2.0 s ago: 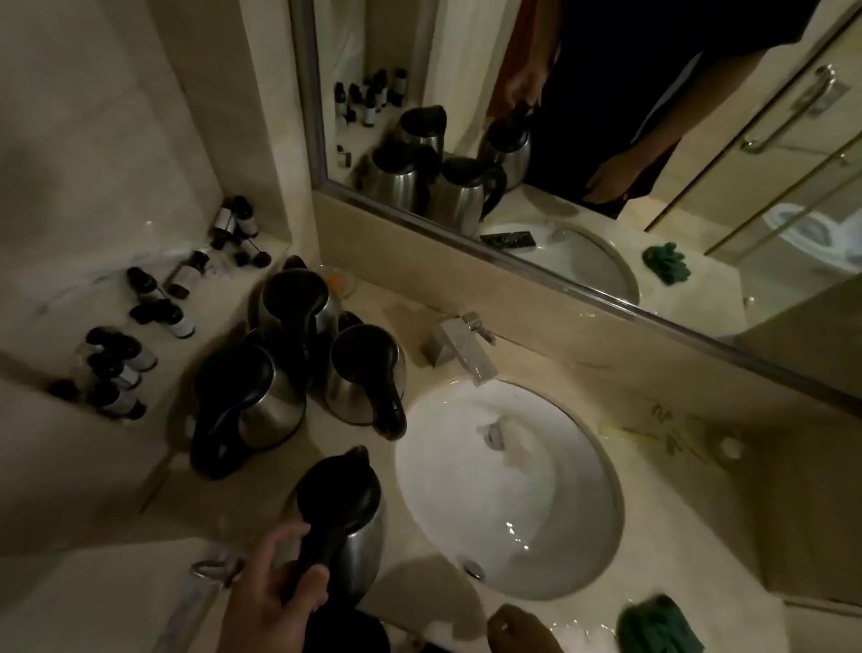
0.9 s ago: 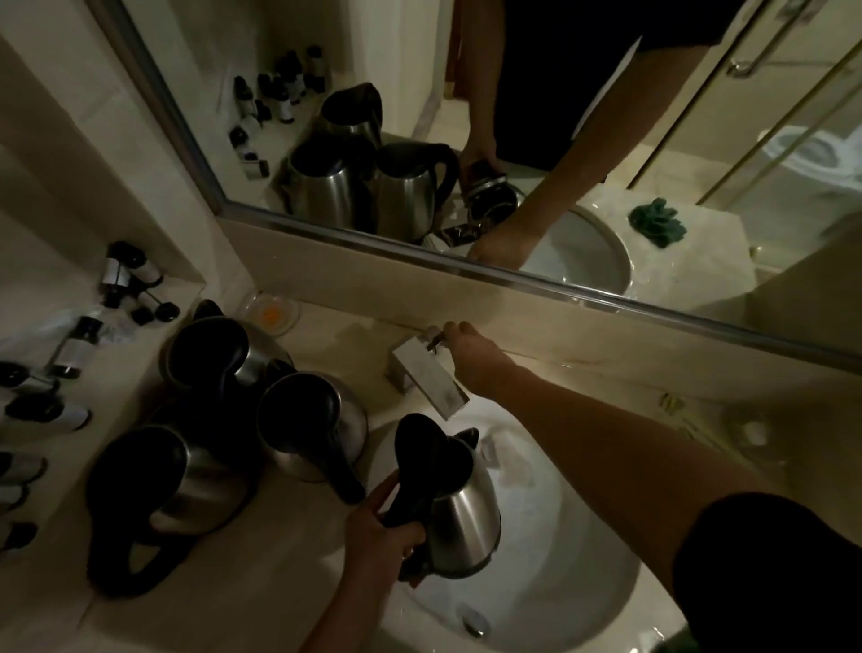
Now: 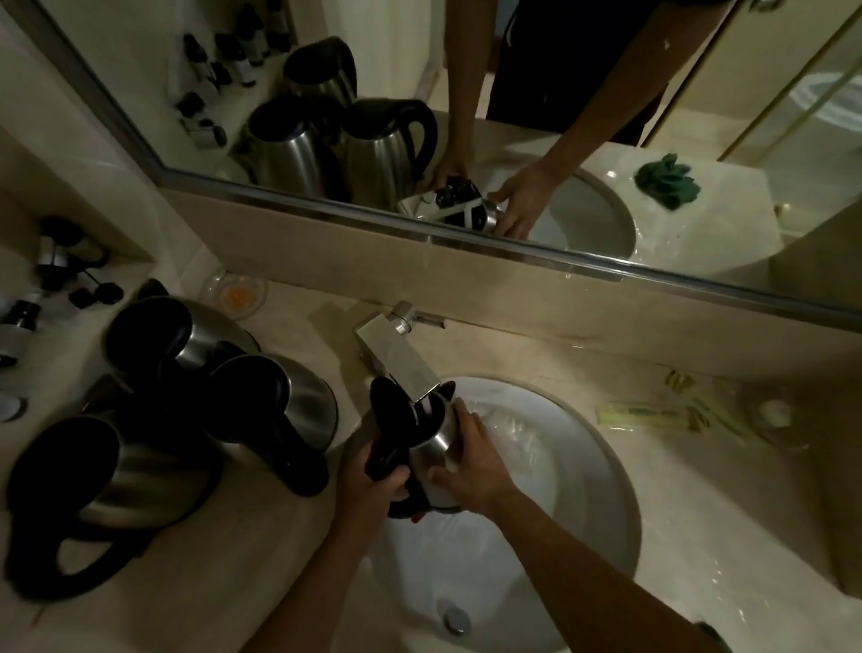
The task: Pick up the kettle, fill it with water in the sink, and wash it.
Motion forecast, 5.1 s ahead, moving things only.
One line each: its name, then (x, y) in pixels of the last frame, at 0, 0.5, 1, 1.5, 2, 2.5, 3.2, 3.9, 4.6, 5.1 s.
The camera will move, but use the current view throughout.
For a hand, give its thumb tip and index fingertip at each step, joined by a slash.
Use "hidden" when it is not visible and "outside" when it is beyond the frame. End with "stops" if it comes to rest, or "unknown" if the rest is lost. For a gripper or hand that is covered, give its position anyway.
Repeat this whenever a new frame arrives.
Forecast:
left hand: (407, 475)/(400, 429) (385, 483)/(380, 439) (385, 486)/(380, 442) (387, 485)/(381, 440) (387, 484)/(381, 440) (387, 482)/(377, 439) (399, 483)/(380, 435) (398, 492)/(388, 448) (398, 487)/(383, 441) (392, 490)/(371, 434)

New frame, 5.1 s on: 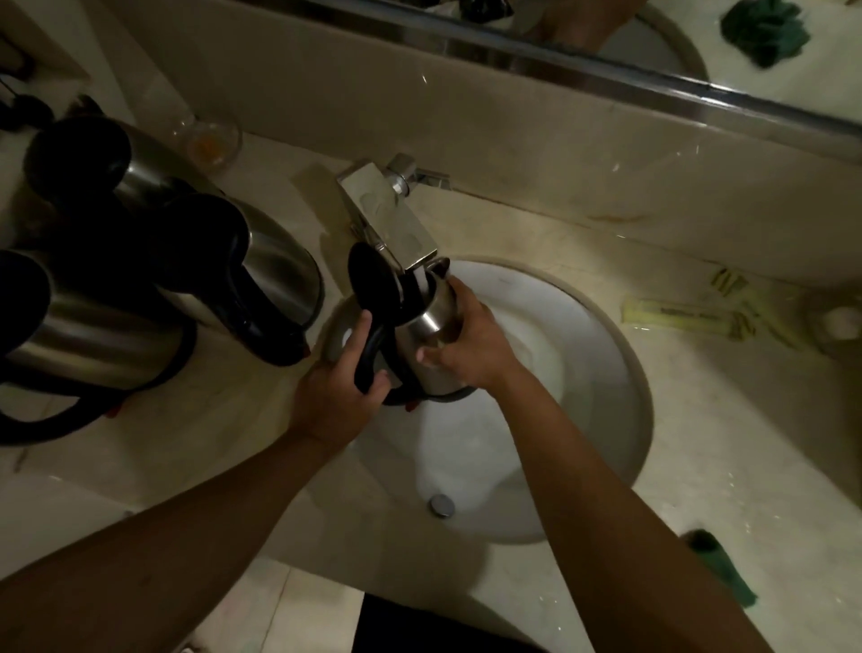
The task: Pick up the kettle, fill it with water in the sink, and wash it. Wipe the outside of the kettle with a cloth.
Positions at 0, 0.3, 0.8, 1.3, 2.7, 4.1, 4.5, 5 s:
steel kettle with black handle: (418, 337) (420, 337) (431, 337) (432, 341) (449, 381) (311, 438) (310, 445) (341, 506)
green cloth: (721, 565) (721, 565) hidden hidden (642, 563) (442, 418) hidden (625, 599)
chrome faucet lever: (430, 178) (430, 178) (430, 178) (423, 181) (411, 178) stops
left hand: (379, 373)/(357, 311) (378, 373)/(358, 313) (378, 366)/(362, 314) (388, 359)/(371, 317) (417, 415)/(411, 395) (273, 397)/(247, 466) (334, 430)/(374, 452) (286, 565)/(267, 616)
right hand: (415, 355)/(450, 277) (417, 358)/(450, 277) (455, 274)/(481, 232) (436, 185)/(420, 183) (645, 561)/(645, 518) (436, 433)/(511, 311) (380, 399)/(458, 213) (472, 522)/(610, 395)

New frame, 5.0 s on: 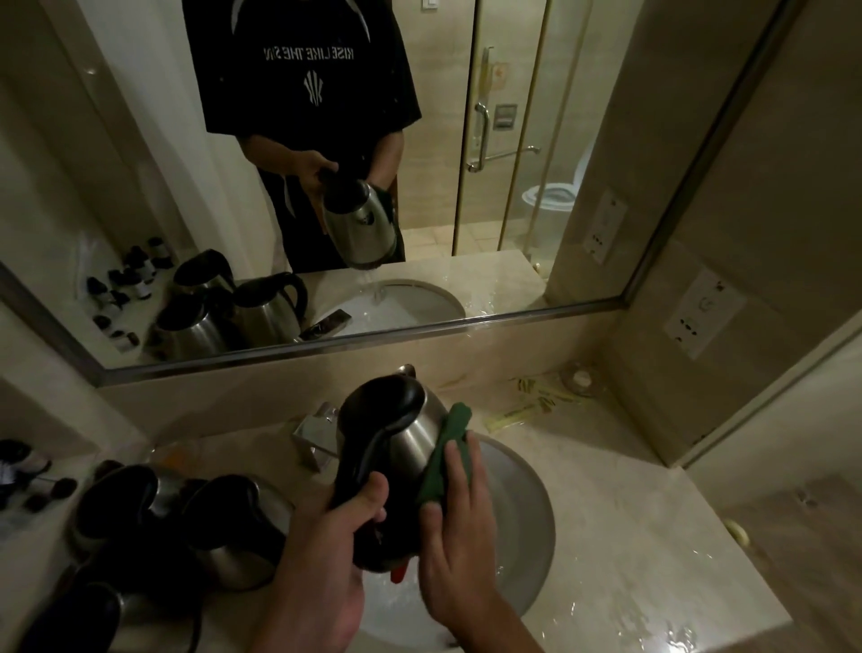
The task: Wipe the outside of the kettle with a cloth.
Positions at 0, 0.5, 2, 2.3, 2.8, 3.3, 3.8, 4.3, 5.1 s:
steel kettle with black handle: (393, 464) (379, 446) (332, 437) (344, 417) (382, 465) (396, 413) (392, 422) (359, 467) (324, 490)
green cloth: (446, 454) (424, 406) (414, 429) (447, 390) (409, 463) (371, 535) (484, 411) (382, 360) (386, 416)
left hand: (389, 479)/(389, 504) (361, 495)/(350, 514) (329, 479)/(324, 472) (306, 453)/(309, 444) (328, 464)/(334, 440) (335, 435)/(333, 421) (351, 461)/(344, 460) (376, 497)/(366, 449) (353, 513)/(348, 458)
right hand: (431, 494)/(446, 437) (437, 421)/(424, 382) (427, 446)/(423, 403) (449, 344)/(407, 351) unknown

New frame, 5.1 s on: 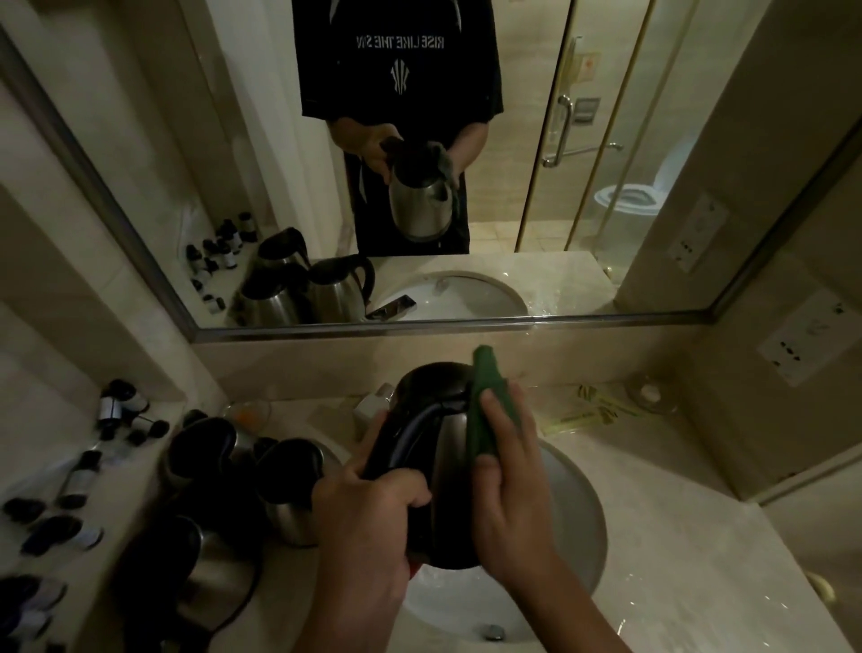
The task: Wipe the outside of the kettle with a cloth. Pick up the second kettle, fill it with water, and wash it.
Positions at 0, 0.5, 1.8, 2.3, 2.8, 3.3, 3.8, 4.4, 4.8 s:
steel kettle with black handle: (442, 460) (463, 445) (522, 448) (637, 476) (685, 473) (710, 463) (690, 466) stops
steel kettle with black handle: (294, 489) (294, 489) (294, 489) (294, 489) (294, 489) (294, 489) (294, 489) (341, 505) (405, 563)
green cloth: (486, 400) (531, 445) (499, 570) (632, 560) (692, 542) (731, 603) (718, 570) stops
left hand: (431, 491)/(426, 437) (426, 481)/(431, 454) (476, 473)/(461, 465) (640, 489)/(629, 426) (700, 481)/(673, 435) (706, 499)/(684, 472) (350, 522)/(322, 552) (316, 507)/(332, 527) (329, 528)/(346, 561)
right hand: (485, 440)/(478, 380) (515, 390)/(510, 402) (554, 473)/(496, 474) (679, 520)/(682, 488) (723, 515)/(735, 496) (742, 522)/(737, 535) (456, 494)/(450, 504) (401, 490)/(392, 495) (422, 421)/(410, 423)

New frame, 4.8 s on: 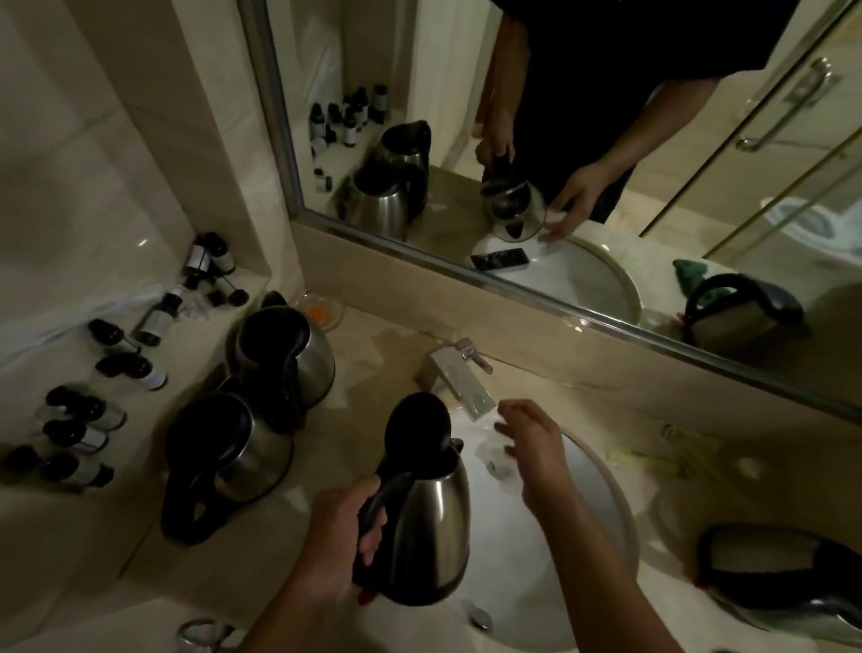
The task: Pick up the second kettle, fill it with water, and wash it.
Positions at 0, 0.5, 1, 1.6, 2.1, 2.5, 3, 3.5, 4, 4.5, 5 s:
steel kettle with black handle: (420, 518) (443, 499) (455, 484) (448, 482) (444, 479) (440, 479) (440, 473) stops
left hand: (375, 479)/(382, 522) (430, 466)/(408, 497) (426, 446)/(423, 480) (429, 461)/(433, 476) (442, 483)/(432, 455) (444, 485)/(436, 447) stops
right hand: (506, 412)/(492, 408) (486, 368)/(474, 368) (479, 464)/(481, 440) (454, 477)/(475, 441) (455, 479)/(479, 442) (452, 473)/(481, 441) (455, 473)/(488, 435) stops

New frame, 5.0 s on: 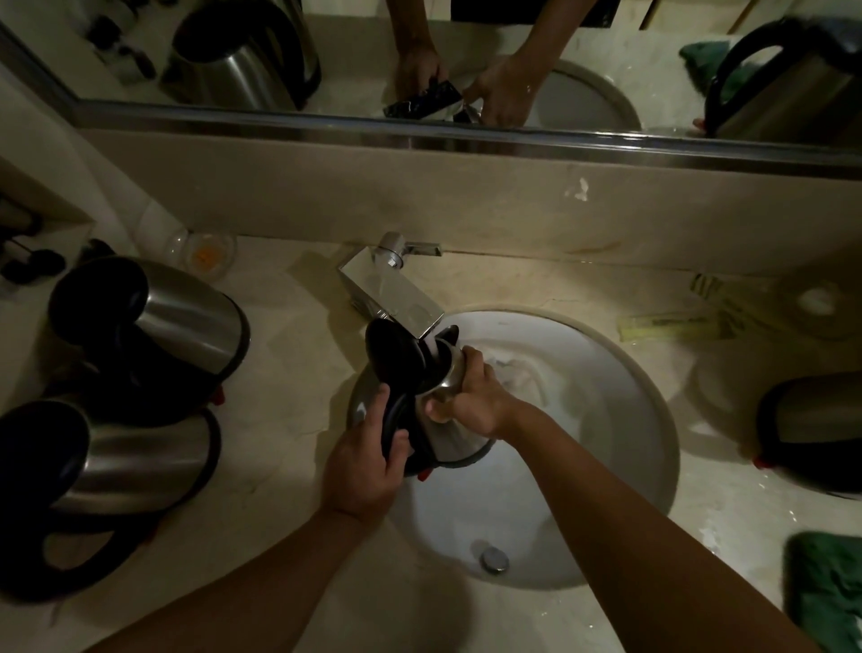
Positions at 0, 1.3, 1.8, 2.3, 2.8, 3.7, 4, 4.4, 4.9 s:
steel kettle with black handle: (432, 401) (431, 396) (432, 398) (433, 398) (435, 400) (430, 395) (432, 397) (446, 407) (453, 431)
left hand: (404, 429)/(383, 380) (403, 430)/(380, 379) (404, 430)/(380, 381) (403, 430)/(380, 382) (404, 431)/(380, 383) (402, 430)/(377, 380) (402, 429)/(379, 382) (403, 441)/(388, 437) (403, 479)/(394, 456)
right hand: (426, 411)/(462, 345) (428, 405)/(457, 342) (428, 407)/(461, 343) (430, 406)/(460, 343) (425, 409)/(459, 344) (427, 403)/(457, 341) (431, 400)/(462, 341) (407, 229)/(405, 254) (458, 406)/(510, 366)

